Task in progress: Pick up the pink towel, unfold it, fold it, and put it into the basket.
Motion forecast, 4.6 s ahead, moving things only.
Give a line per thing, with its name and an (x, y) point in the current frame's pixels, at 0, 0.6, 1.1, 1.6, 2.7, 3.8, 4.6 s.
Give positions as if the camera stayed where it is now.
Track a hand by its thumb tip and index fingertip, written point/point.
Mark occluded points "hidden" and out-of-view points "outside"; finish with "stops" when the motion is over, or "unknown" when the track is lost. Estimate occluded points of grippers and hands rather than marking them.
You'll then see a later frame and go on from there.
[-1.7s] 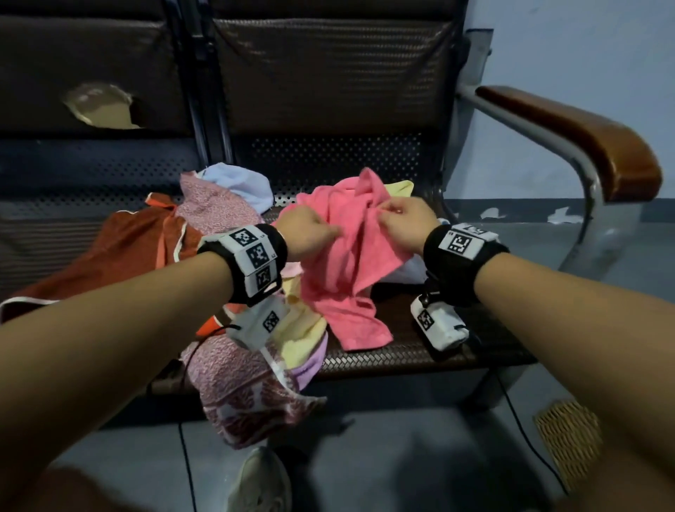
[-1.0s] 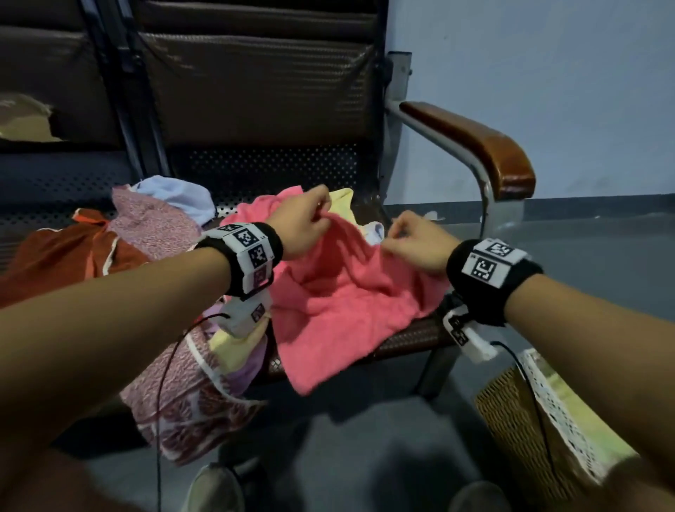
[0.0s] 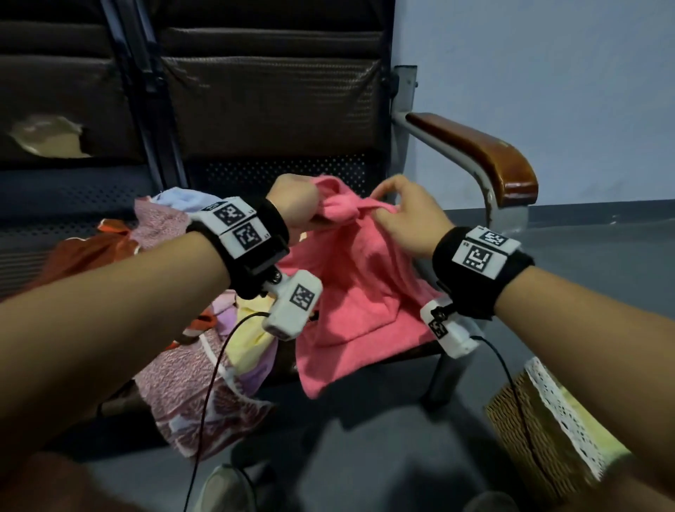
pink towel: (353, 290) (343, 294) (336, 289) (337, 277) (346, 281) (346, 263) (355, 221)
left hand: (324, 205)/(337, 193) (332, 171)/(344, 196) (276, 184)/(298, 184) (265, 182)/(276, 175) (279, 175)/(287, 172) (251, 157)/(260, 153) (221, 102)/(218, 112)
right hand: (374, 206)/(373, 201) (315, 230)/(350, 244) (309, 209)/(333, 233) (345, 199)/(345, 211) (363, 202)/(378, 228) (407, 220)/(403, 235) (438, 148)/(413, 160)

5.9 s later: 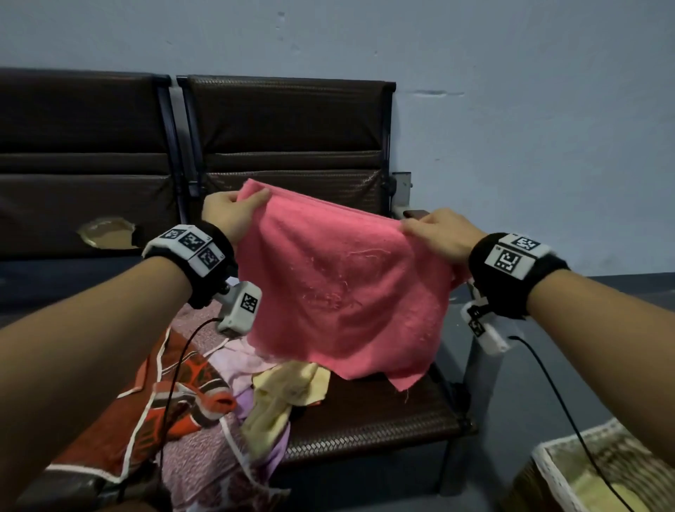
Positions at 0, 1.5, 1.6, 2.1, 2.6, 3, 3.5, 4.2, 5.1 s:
pink towel: (343, 285) (358, 227) (357, 226) (360, 369) (355, 346) (353, 355) (351, 350) (345, 356) outside
left hand: (271, 188)/(267, 199) (327, 176)/(333, 168) (325, 197)/(331, 186) (324, 381)/(329, 379) (325, 315)/(326, 314) (337, 349)/(336, 344) (320, 347)/(313, 356) (327, 378)/(336, 342) outside
right hand: (403, 222)/(414, 250) (399, 189)/(398, 202) (399, 201)/(398, 214) (402, 382)/(406, 383) (381, 313)/(382, 319) (363, 349)/(364, 345) (384, 350)/(391, 358) (355, 360)/(358, 342) outside

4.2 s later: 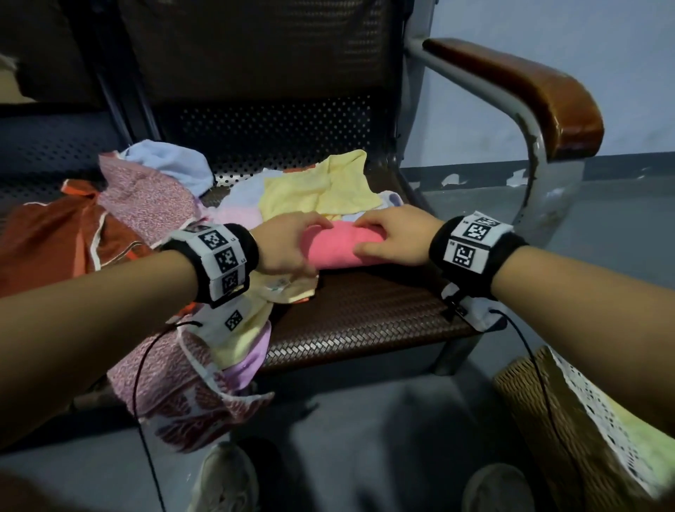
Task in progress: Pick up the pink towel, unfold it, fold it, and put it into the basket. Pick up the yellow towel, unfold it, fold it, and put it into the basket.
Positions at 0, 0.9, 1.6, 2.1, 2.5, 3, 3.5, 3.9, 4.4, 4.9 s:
pink towel: (340, 245) outside outside outside outside hidden hidden hidden hidden hidden
yellow towel: (311, 201) (311, 201) (311, 201) (311, 201) (311, 201) (311, 201) (301, 234) (296, 244) (328, 211) (366, 209)
left hand: (317, 271)/(328, 228) outside unknown
right hand: (354, 249)/(356, 228) outside outside outside (508, 242)/(507, 251) (321, 249)/(323, 232) (327, 238)/(326, 229) (303, 177)/(301, 184) (394, 152)/(388, 172) (419, 149)/(431, 150)

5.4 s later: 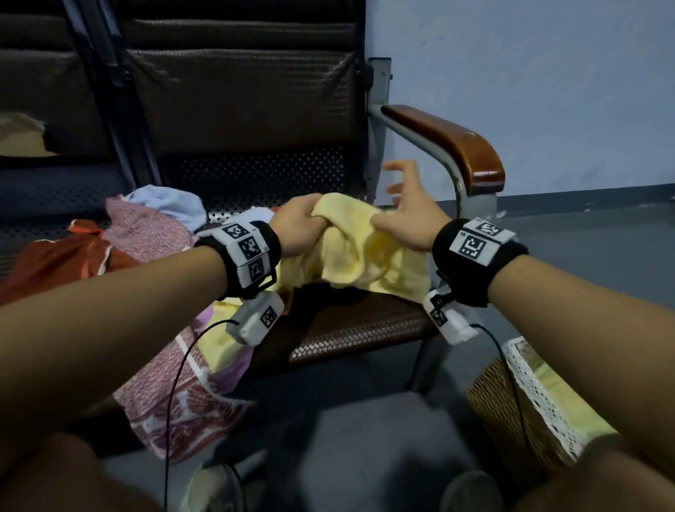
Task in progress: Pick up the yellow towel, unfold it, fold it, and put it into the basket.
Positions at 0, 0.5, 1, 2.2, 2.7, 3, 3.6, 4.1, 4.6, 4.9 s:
yellow towel: (348, 248) (348, 241) (331, 245) (316, 255) (318, 251) (320, 235) (321, 194) (314, 148) (326, 183) (327, 193)
left hand: (324, 218)/(334, 217) (301, 237)/(285, 253) (313, 167)/(308, 180) (241, 174)/(250, 169) (224, 196)/(247, 196) (246, 213)/(228, 210) (216, 61)/(212, 90) (181, 2)/(195, 59) (339, 68)/(337, 113) (294, 107)/(295, 74)
right hand: (370, 212)/(381, 173) (401, 183)/(395, 193) (363, 211)/(342, 194) (356, 264)/(373, 270) (376, 246)/(399, 253) (390, 198)/(398, 198) (389, 97)/(409, 137) (394, 58)/(394, 91) (328, 54)/(332, 87) (349, 123)/(313, 117)

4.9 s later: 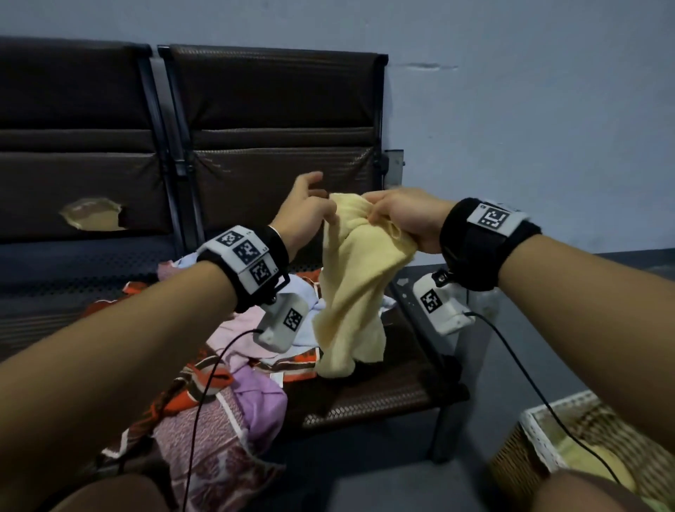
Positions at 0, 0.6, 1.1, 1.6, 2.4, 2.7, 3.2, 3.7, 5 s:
yellow towel: (356, 280) (352, 259) (350, 288) (349, 333) (338, 315) (338, 311) (344, 335) (337, 339) (628, 426)
left hand: (332, 213)/(332, 186) (318, 174)/(330, 172) (315, 282)/(313, 268) (318, 321)/(319, 326) (322, 352)/(323, 326) (309, 326)/(312, 325) (307, 318)/(300, 323) (317, 356)/(320, 328) (612, 421)/(582, 399)
right hand: (374, 225)/(346, 220) (401, 183)/(386, 185) (387, 279)/(374, 278) (379, 322)/(385, 323) (358, 353)/(354, 322) (372, 313)/(368, 318) (363, 316)/(365, 303) (345, 357)/(343, 329) (624, 419)/(603, 410)

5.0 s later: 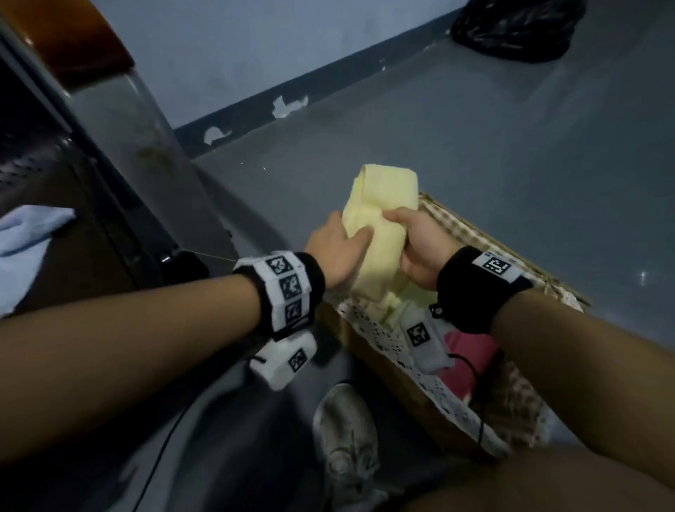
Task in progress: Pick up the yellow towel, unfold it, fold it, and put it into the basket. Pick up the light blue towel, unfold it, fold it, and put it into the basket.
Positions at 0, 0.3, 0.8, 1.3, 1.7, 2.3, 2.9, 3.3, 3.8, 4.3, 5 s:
yellow towel: (380, 227) (392, 258) (365, 267) (365, 267) hidden hidden hidden hidden hidden hidden hidden
light blue towel: (23, 248) (23, 248) (23, 248) (23, 248) (23, 248) (64, 227) (68, 199) (65, 215) (75, 218) (103, 245) (52, 223)
left hand: (369, 227)/(347, 216) (383, 251)/(369, 252) (377, 244)/(368, 245) (100, 248)/(108, 233) outside outside outside outside outside outside outside
right hand: (382, 218)/(369, 216) (394, 250)/(385, 261) (378, 233)/(389, 248) (99, 235)/(104, 259) outside outside outside outside outside outside outside

